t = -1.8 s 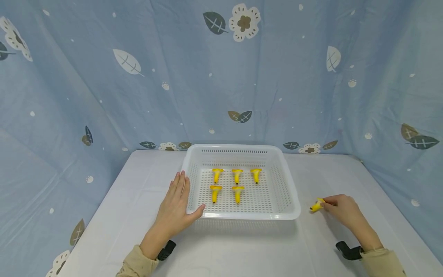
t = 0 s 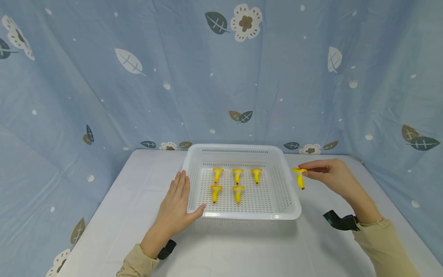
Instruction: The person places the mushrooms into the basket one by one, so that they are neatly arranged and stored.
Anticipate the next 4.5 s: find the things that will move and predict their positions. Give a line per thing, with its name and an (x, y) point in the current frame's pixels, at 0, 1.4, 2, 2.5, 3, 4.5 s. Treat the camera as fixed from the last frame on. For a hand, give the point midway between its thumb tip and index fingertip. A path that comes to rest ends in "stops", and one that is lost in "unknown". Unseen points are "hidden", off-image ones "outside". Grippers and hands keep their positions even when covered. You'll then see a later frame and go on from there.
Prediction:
yellow mushroom: (300, 177) (259, 187) (258, 192) stops
right hand: (302, 171) (259, 183) (259, 187) (259, 192) (259, 192) (269, 173)

